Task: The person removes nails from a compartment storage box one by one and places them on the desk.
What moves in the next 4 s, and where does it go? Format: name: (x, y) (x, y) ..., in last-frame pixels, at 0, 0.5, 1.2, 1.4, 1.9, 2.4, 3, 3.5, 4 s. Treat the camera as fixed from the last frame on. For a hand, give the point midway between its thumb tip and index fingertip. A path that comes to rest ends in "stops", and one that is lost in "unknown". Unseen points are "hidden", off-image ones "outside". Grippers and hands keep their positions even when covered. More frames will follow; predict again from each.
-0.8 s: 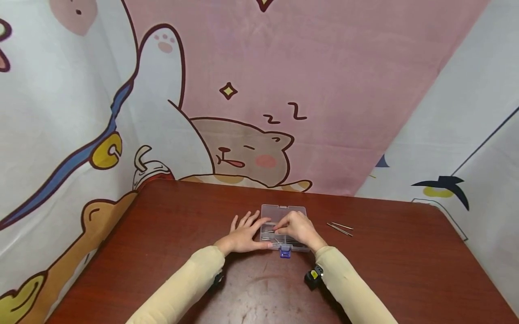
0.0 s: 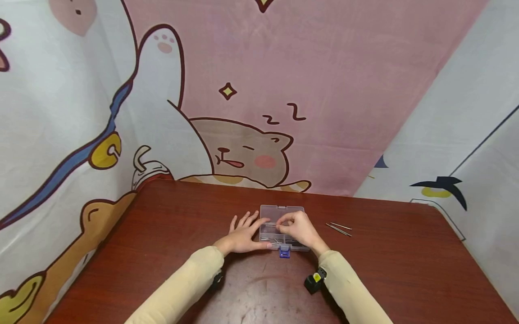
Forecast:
thin silver nail: (272, 225) (277, 223) (297, 225) (305, 225) (327, 225) (333, 226) (336, 226) hidden hidden
right hand: (282, 228) (289, 225) (307, 229) (316, 229) (339, 228) (345, 229) (346, 230) (325, 232) (314, 236)

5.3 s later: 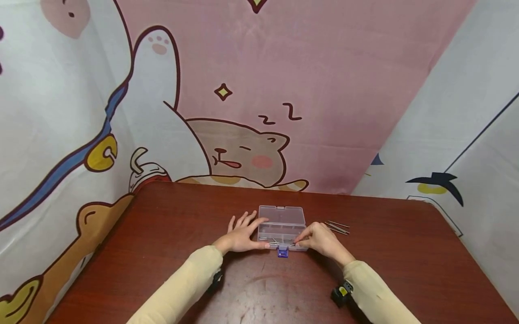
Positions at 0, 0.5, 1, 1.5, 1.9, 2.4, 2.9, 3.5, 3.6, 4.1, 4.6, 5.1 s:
thin silver nail: (290, 242) (291, 242) (292, 242) (293, 241) (295, 239) (300, 233) (314, 230) (329, 231) (330, 232) (338, 233) (340, 232) (345, 232)
right hand: (301, 244) (300, 244) (301, 244) (302, 244) (304, 242) (311, 235) (324, 232) (339, 234) (341, 235) (348, 233) (350, 232) (349, 228)

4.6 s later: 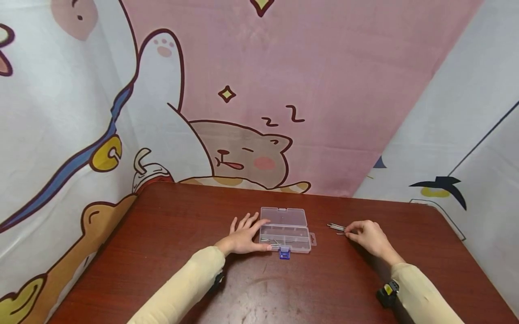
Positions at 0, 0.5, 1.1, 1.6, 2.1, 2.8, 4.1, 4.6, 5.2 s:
right hand: (352, 234) (351, 230) (332, 233) (317, 236) (302, 238) (282, 244) (279, 250) stops

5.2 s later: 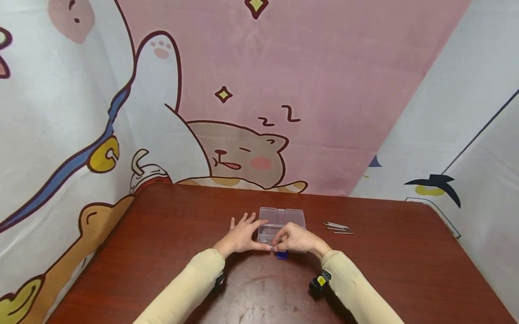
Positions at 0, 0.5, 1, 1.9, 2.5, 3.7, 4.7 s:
thin silver nail: (269, 243) (270, 238) (278, 232) (301, 232) (324, 231) (339, 233) hidden
right hand: (280, 250) (280, 243) (288, 236) (312, 236) (334, 235) (349, 235) (331, 231)

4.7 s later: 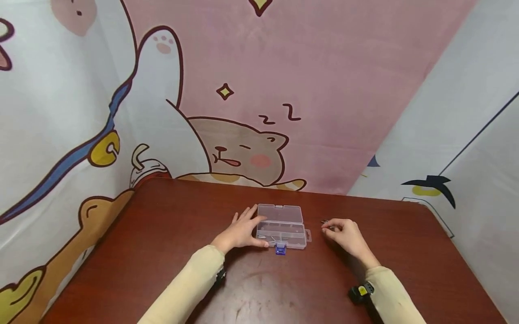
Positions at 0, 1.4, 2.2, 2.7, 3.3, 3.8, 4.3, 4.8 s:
right hand: (328, 229) (280, 241) (275, 245) (278, 247) (279, 245) (276, 248) (277, 244) (282, 239)

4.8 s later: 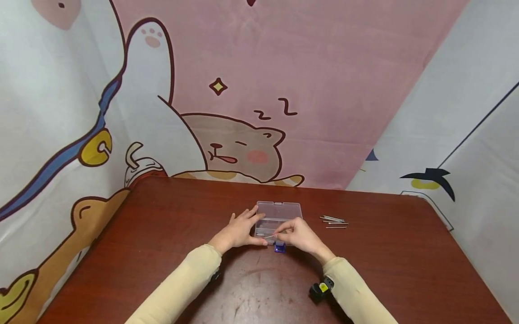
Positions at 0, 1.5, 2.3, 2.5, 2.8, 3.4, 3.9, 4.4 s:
thin silver nail: (271, 236) (312, 234) (332, 238) (334, 238) (338, 236) (341, 234) (343, 234) (346, 234)
right hand: (279, 236) (323, 236) (342, 238) (346, 239) (350, 236) (352, 231) (333, 235) (317, 236)

